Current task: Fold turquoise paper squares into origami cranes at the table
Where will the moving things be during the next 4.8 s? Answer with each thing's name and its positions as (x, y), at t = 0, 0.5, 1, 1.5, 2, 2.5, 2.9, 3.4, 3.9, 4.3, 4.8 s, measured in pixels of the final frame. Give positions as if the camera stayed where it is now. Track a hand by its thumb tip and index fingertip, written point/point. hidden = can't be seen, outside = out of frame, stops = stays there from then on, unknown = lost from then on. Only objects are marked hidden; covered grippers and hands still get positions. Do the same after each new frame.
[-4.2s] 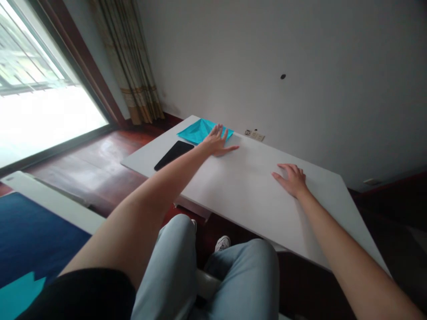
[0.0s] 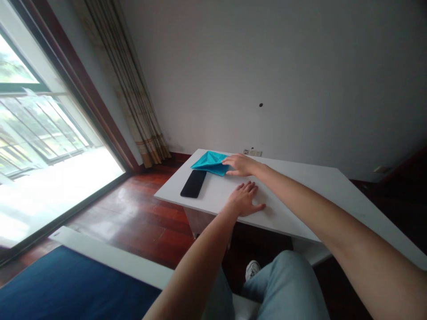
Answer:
turquoise paper square: (213, 162) (240, 150) (270, 166) (277, 191) (281, 186) (284, 190) (283, 191) (281, 180) (278, 172) (280, 169) (280, 175)
turquoise paper square: hidden hidden hidden hidden (274, 203) (220, 151) (217, 162) stops
left hand: (267, 206)/(258, 187) (266, 207)/(261, 186) (235, 169)/(242, 172) (253, 186)/(247, 186) (256, 183)/(247, 188) (202, 157)/(200, 162) (208, 159)/(202, 160) (271, 174)/(264, 175) (267, 164)/(261, 165) (267, 166)/(263, 165) (259, 164)/(258, 165)
right hand: (226, 172)/(222, 165) (261, 131)/(258, 130) (290, 187)/(286, 188) (306, 216)/(302, 218) (319, 209)/(317, 207) (317, 208)/(315, 205) (315, 198)/(317, 200) (294, 176)/(298, 178) (292, 171)/(289, 170) (296, 170)/(295, 167) (300, 168)/(298, 170)

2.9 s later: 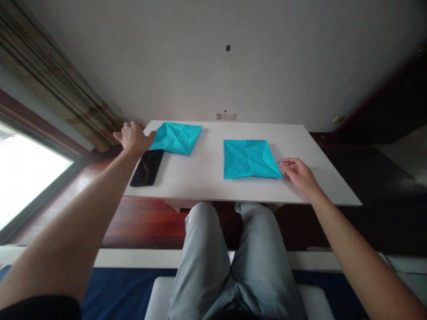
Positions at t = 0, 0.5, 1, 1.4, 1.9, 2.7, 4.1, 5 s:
turquoise paper square: (250, 159) (249, 147) (246, 138) (248, 135) (248, 142) (245, 148) (245, 138) (248, 140)
left hand: (162, 134)/(153, 136) (238, 143)/(231, 145) (233, 131)/(228, 133) (232, 134)/(230, 133) (225, 133)/(224, 134) (245, 141)/(234, 148) (240, 133)/(232, 126) (245, 127)/(240, 132)
right hand: (278, 163)/(281, 163) (261, 141)/(265, 142) (259, 136)/(257, 135) (263, 134)/(263, 131) (267, 131)/(265, 134) (261, 130)/(257, 130) (251, 135)/(249, 136) (252, 132)/(254, 134)

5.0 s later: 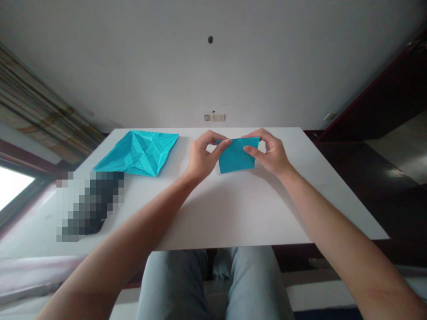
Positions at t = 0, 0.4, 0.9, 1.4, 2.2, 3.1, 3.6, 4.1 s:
turquoise paper square: (237, 155) (236, 149) (232, 143) (237, 144) (237, 145) (238, 144) (238, 145) (230, 143)
left hand: (231, 139)/(226, 145) (233, 141)/(222, 148) (216, 131)/(215, 134) (221, 144)/(225, 136) (223, 148)/(226, 136) (226, 151)/(227, 135) (227, 152)/(226, 134) (227, 140)/(215, 148)
right hand: (241, 146)/(245, 147) (244, 143)/(248, 146) (239, 149)/(241, 159) (248, 140)/(251, 153) (247, 141)/(251, 153) (247, 141)/(251, 152) (247, 142)/(251, 152) (257, 142)/(245, 143)

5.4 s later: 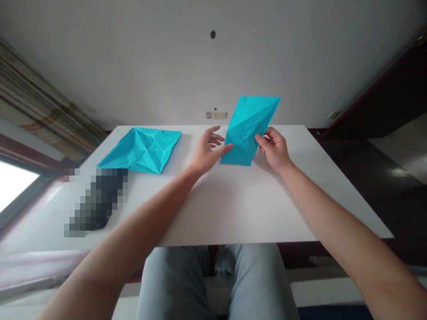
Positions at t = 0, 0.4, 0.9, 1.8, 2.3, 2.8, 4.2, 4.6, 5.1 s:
turquoise paper square: (246, 130) (239, 151) (240, 159) (237, 162) (238, 161) (239, 161) (240, 157) (237, 153) (233, 151)
left hand: (232, 146)/(222, 127) (228, 160)/(234, 152) (233, 161)/(229, 165) (223, 156)/(220, 154) (231, 164)/(220, 155) (232, 167)/(222, 152) (229, 169)/(230, 162) (228, 159)/(229, 156) (230, 161)/(235, 154)
right hand: (254, 136)/(257, 138) (249, 151)/(246, 154) (243, 157)/(241, 158) (239, 173)/(235, 156) (240, 190)/(230, 148) (240, 192)/(231, 145) (257, 136)/(255, 134) (248, 142)/(247, 135) (246, 155)/(246, 151)

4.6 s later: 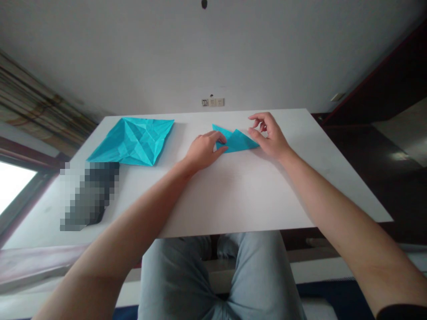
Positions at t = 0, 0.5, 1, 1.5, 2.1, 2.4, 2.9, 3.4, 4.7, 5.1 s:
turquoise paper square: (234, 141) (230, 140) (231, 140) (230, 120) (237, 130) (237, 133) (235, 134) (244, 137) (236, 146) (235, 139)
left hand: (225, 148)/(226, 145) (227, 150)/(233, 142) (229, 153)/(231, 144) (224, 123)/(222, 133) (230, 132)/(221, 118) (229, 130)/(223, 123) (226, 126)/(222, 126) (229, 127)/(228, 130) (230, 142)/(235, 136) (223, 141)/(227, 125)
right hand: (245, 129)/(244, 122) (243, 143)/(244, 140) (241, 144)/(251, 146) (261, 116)/(251, 122) (241, 133)/(248, 139) (247, 126)/(250, 136) (247, 126)/(247, 132) (235, 144)/(236, 139) (240, 140)/(229, 125) (239, 136)/(233, 125)

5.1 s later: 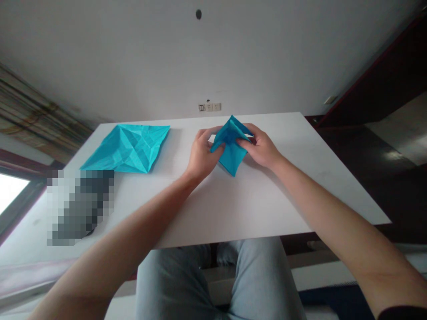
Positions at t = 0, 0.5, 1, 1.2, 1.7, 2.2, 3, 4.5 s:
turquoise paper square: (232, 144) (225, 139) (229, 158) stops
left hand: (219, 146)/(223, 130) (209, 144)/(216, 133) (223, 167)/(228, 148) (232, 163)/(230, 147) (232, 179)/(220, 142) (226, 159)/(228, 144) (230, 158)/(234, 148) (216, 155)/(224, 151)
right hand: (235, 141)/(229, 130) (242, 145)/(232, 127) (233, 164)/(232, 155) (235, 155)/(234, 152) (234, 159)/(231, 149) (239, 171)/(233, 151) (234, 153)/(240, 152) (234, 159)/(233, 154)

